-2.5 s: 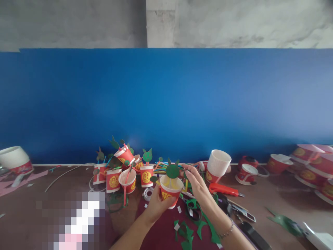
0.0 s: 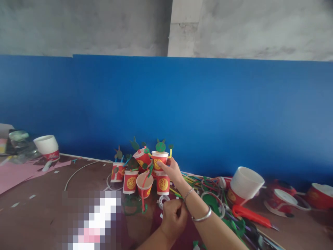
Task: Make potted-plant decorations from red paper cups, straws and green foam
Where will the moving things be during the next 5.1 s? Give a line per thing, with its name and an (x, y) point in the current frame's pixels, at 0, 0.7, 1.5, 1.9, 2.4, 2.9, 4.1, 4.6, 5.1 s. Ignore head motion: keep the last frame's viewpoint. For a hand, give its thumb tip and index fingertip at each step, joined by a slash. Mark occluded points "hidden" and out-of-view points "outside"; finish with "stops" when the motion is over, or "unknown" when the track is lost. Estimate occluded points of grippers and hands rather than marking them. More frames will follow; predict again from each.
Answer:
red cup with yellow straws and green foam leaves: (160, 161) (155, 163) (152, 164) (160, 161) (184, 190) (176, 198) (178, 200) stops
white marker with red end: hidden hidden hidden hidden hidden hidden hidden (196, 184) (214, 206)
left hand: (184, 205)/(180, 217) (179, 199)/(176, 213) (178, 198)/(176, 212) (177, 196)/(175, 210) (181, 198)/(178, 187) (181, 198)/(176, 189) (183, 202)/(177, 190) (183, 202)/(175, 185) (186, 203)/(175, 186)
right hand: (158, 161)/(162, 159) (154, 165)/(159, 163) (153, 168)/(158, 165) (158, 165)/(163, 165) (187, 199)/(186, 188) (187, 197)/(187, 203) (187, 189)/(185, 178) (194, 195)/(188, 191) (208, 191)/(203, 192)

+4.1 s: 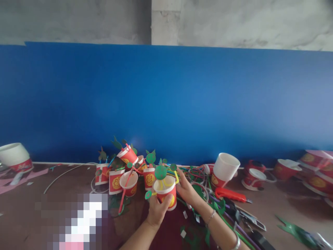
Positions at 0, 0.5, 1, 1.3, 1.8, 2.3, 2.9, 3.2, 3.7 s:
white marker with red end: hidden (183, 175) (197, 193) (185, 193) (184, 192) (184, 192) (184, 192) (184, 197) (180, 198)
left hand: (170, 193)/(165, 182) (170, 194)/(162, 179) (173, 194)/(163, 179) (175, 194)/(167, 179) (177, 196)/(170, 179) (176, 196)/(168, 179) (176, 196)/(169, 178) (176, 195)/(169, 182) (177, 196)/(172, 186)
right hand: (173, 180)/(172, 170) (181, 184)/(175, 182) (191, 180)/(186, 182) (178, 185)/(181, 189) (177, 184)/(181, 188) (178, 184)/(182, 189) (178, 185)/(181, 188) (176, 188)/(180, 192) (173, 190)/(176, 194)

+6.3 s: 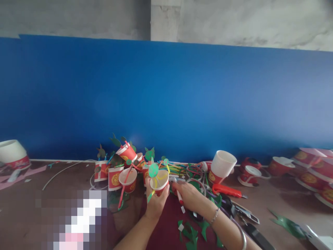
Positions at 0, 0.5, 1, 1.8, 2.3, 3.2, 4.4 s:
red cup with yellow straws and green foam leaves: (160, 183) (157, 182) (157, 181) (157, 181) (158, 182) (176, 186) (171, 191)
white marker with red end: (180, 199) (183, 188) (183, 182) (178, 182) (175, 181) hidden hidden
right hand: (181, 197)/(174, 193) (176, 183)/(171, 182) (175, 179)/(178, 189) (173, 180)/(175, 192) (178, 181)/(178, 179) (179, 180)/(183, 169) (169, 196)/(170, 174)

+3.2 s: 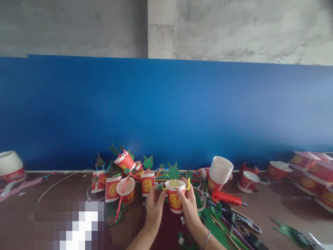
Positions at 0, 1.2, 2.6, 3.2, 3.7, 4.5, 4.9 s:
red cup with yellow straws and green foam leaves: (175, 195) (170, 201) (174, 201) (175, 202) (174, 204) (146, 158) (141, 162)
right hand: (178, 188)/(182, 176) (168, 205)/(168, 183) (174, 196)/(176, 181) (175, 197)/(177, 182) (174, 198)/(176, 181) (147, 155)/(152, 150) (141, 160)/(149, 151)

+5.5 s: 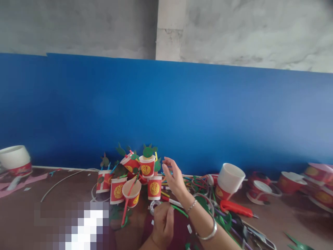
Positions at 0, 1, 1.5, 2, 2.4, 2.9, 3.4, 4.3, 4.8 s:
plain red paper cup: hidden (231, 168) (183, 213) (168, 218) (167, 218) (168, 216) (166, 212) (165, 211) (167, 214)
black-handled scissors: hidden (208, 231) (203, 231) (199, 230) (198, 241) (196, 238) (201, 228) (198, 224) (204, 240)
left hand: (171, 209)/(174, 222) (176, 210)/(174, 227) (191, 222)/(176, 196) (175, 221)/(165, 201) (174, 219)/(165, 200) (174, 217)/(166, 199) (169, 214)/(162, 196) (168, 211)/(160, 195) (172, 216)/(165, 205)
right hand: (164, 165)/(164, 159) (239, 165)/(235, 168) (201, 211)/(195, 208) (206, 238)/(195, 225) (198, 240)/(193, 237) (200, 234)/(194, 227) (205, 238)/(198, 218) (200, 231)/(193, 210) (202, 236)/(196, 237)

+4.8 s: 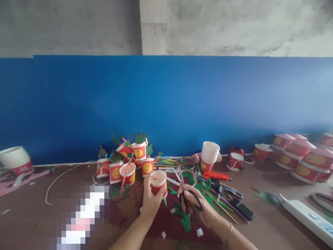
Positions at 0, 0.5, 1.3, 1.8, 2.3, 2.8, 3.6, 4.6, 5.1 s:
black-handled scissors: (185, 194) (185, 209) (186, 203) (184, 206) (186, 207) (183, 208) (181, 210) (188, 200) (185, 207)
green foam scrap with cut-out hole: (190, 201) (205, 234) (195, 221) hidden hidden hidden hidden (200, 228) (184, 230)
left hand: (162, 185)/(157, 178) (159, 183)/(157, 180) (155, 183)/(157, 180) (159, 188)/(162, 186) (160, 187)/(162, 190) (160, 186)/(162, 189) (160, 185)/(162, 188) stops
right hand: (184, 192)/(181, 195) (186, 209)/(176, 211) (185, 198)/(179, 206) (184, 205)/(178, 213) (184, 198)/(179, 211) (177, 201)/(178, 212) (172, 213)/(175, 217) (184, 191)/(180, 205) (179, 200)/(177, 209)

